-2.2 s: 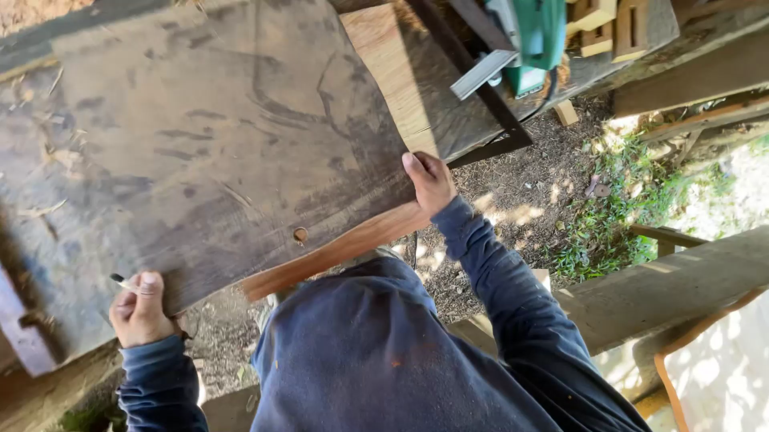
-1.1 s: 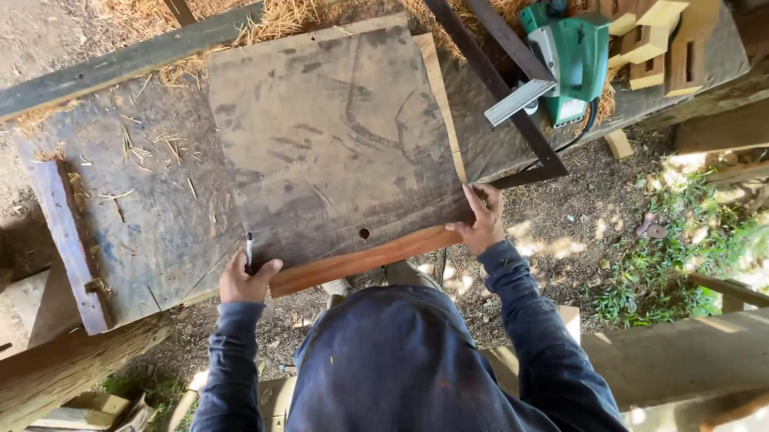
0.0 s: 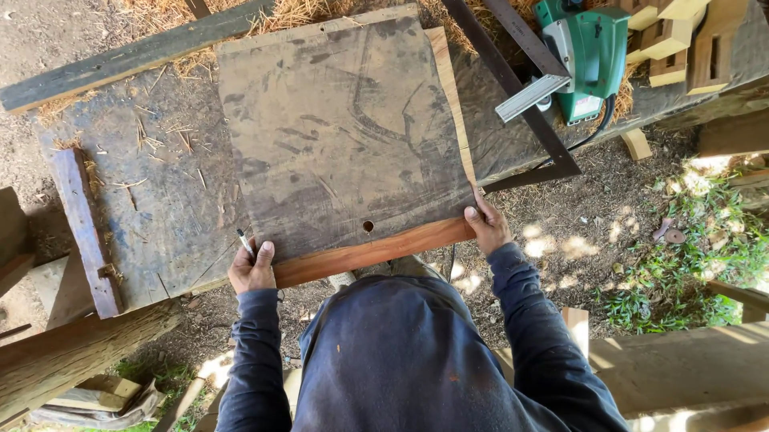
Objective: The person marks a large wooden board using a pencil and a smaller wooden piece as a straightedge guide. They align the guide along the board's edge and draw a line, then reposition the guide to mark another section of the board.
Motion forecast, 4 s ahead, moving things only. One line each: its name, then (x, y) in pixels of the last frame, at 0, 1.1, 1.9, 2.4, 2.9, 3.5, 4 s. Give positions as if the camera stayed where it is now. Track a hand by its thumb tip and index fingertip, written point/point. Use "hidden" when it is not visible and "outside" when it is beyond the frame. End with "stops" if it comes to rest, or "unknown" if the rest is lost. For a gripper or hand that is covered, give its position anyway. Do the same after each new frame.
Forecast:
dark plywood template with a hole: (342, 134) (334, 139) (340, 138) (333, 142) (332, 149) (333, 148) (330, 136)
white pencil with black end: (245, 242) (240, 254) (241, 253) (241, 254) (234, 268) (233, 261) (239, 248)
left hand: (268, 243)/(258, 235) (260, 254)/(251, 247) (260, 255)/(252, 247) (262, 253)/(259, 247) (253, 269)/(246, 260) (251, 260)/(249, 254) (257, 248)/(253, 239)
right hand: (465, 209)/(471, 185) (463, 215)/(471, 191) (464, 214)/(472, 192) stops

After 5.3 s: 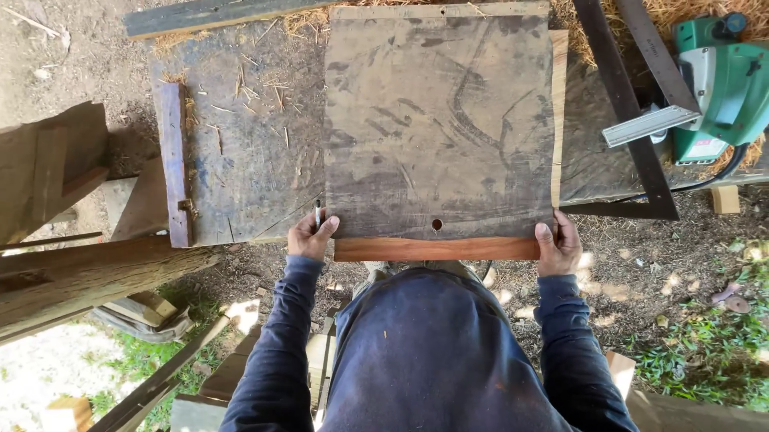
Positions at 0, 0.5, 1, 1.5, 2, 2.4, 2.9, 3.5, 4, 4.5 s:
dark plywood template with a hole: (439, 122) (436, 123) (436, 126) (437, 125) (435, 124) (416, 120) (425, 127) (403, 117) (402, 115) (401, 111)
white pencil with black end: (318, 215) (317, 212) (318, 211) (320, 211) (320, 209) (375, 235) (475, 292) (509, 253) (509, 247) hidden
left hand: (334, 219)/(328, 211) (335, 216)/(331, 206) (336, 215)/(327, 206) (336, 216)/(330, 206) (335, 212)/(329, 211) (397, 238)/(399, 238) (479, 292)/(503, 279) (494, 276)/(510, 261) (499, 266)/(508, 253) (491, 264)/(493, 253)
right hand: (540, 226)/(551, 210) (540, 227)/(551, 212) (541, 227)/(551, 213) (542, 226)/(552, 212) (539, 220)/(566, 205) (528, 220)/(549, 201) (523, 226)/(548, 207) (514, 224)/(538, 208) stops

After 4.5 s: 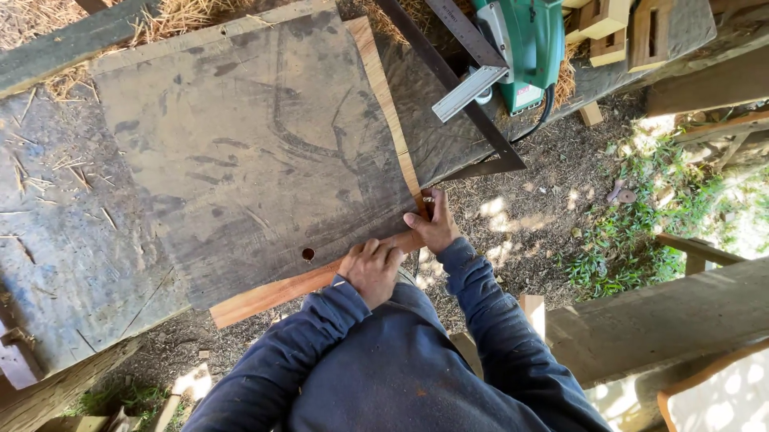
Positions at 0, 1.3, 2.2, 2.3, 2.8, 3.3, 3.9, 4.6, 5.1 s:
dark plywood template with a hole: (255, 146) (265, 146) (251, 160) (252, 161) (255, 155) (262, 140) (252, 146) (278, 170) (302, 192)
white pencil with black end: hidden (302, 283) (202, 344) (212, 340) (261, 304) (349, 259) (404, 234) (202, 322) (196, 293)
left hand: (394, 267)/(393, 256) (300, 304)/(302, 292) (199, 356)/(203, 350) (212, 348)/(214, 344) (262, 323)/(263, 317) (349, 284)/(353, 268) (399, 257)/(405, 242) (210, 310)/(205, 309) (204, 278)/(207, 278)
right hand: (406, 215)/(424, 191) (404, 217)/(420, 195) (393, 218)/(411, 193) (392, 218)/(410, 193) (398, 216)/(414, 193) (405, 211)/(425, 186) (403, 212)/(422, 185) (411, 230)/(421, 207) (400, 290)/(415, 280)

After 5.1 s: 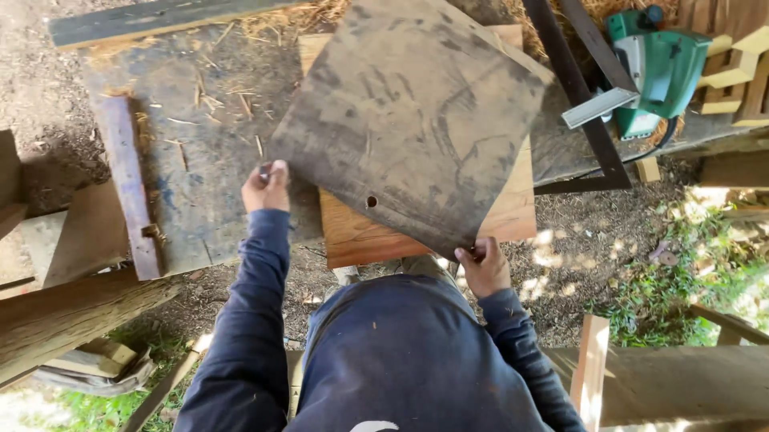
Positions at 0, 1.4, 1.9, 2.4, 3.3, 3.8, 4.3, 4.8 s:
dark plywood template with a hole: (411, 120) (464, 105) (492, 95) (478, 100) (514, 94) stops
white pencil with black end: (264, 175) hidden hidden hidden (405, 220) hidden hidden hidden
left hand: (279, 164)/(278, 165) (410, 256)/(394, 232) (421, 231)/(374, 186) (404, 220)/(375, 180) (414, 219)/(390, 186) (413, 231)/(392, 188) (412, 232)/(390, 189) (411, 223)/(389, 189)
right hand: (459, 251)/(476, 246) (560, 149)/(625, 119) (613, 146)/(651, 132) outside outside outside outside outside

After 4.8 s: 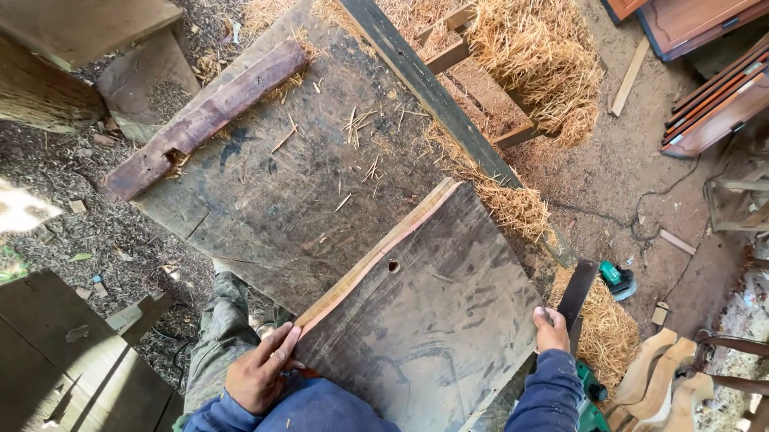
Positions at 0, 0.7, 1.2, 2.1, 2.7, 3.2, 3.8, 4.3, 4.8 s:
dark plywood template with a hole: (427, 318) (420, 326) (416, 324) (427, 293) (421, 301) (423, 298) (423, 311) stops
right hand: (537, 311)/(546, 312) (534, 309)/(545, 311) (534, 318)/(546, 318) (539, 292)/(550, 294) (536, 293)/(545, 294) (539, 292)/(548, 293) (543, 300)/(549, 300) stops

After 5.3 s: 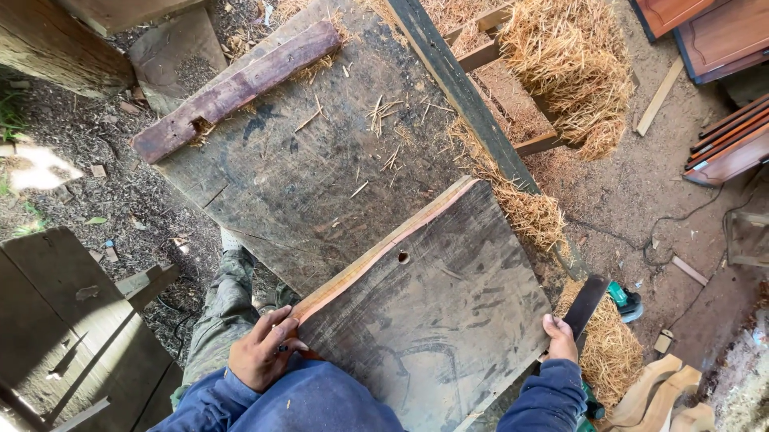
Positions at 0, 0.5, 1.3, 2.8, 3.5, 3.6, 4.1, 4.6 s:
dark plywood template with a hole: (430, 310) (430, 306) (426, 297) (445, 286) (451, 310) (457, 305) (462, 302) (464, 303)
white pencil with black end: (280, 348) hidden hidden (271, 333) (327, 268) (335, 258) (380, 205) (456, 172)
left hand: (299, 345)/(295, 322) (298, 343)/(293, 320) (294, 336)/(291, 312) (295, 333)/(289, 309) (280, 330)/(282, 315) (280, 312)/(282, 299) (379, 205)/(375, 201) (461, 181)/(469, 172)
right hand: (548, 314)/(548, 316) (547, 308)/(546, 309) (533, 294)/(560, 291) (392, 262)/(448, 205) (387, 280)/(442, 219) stops

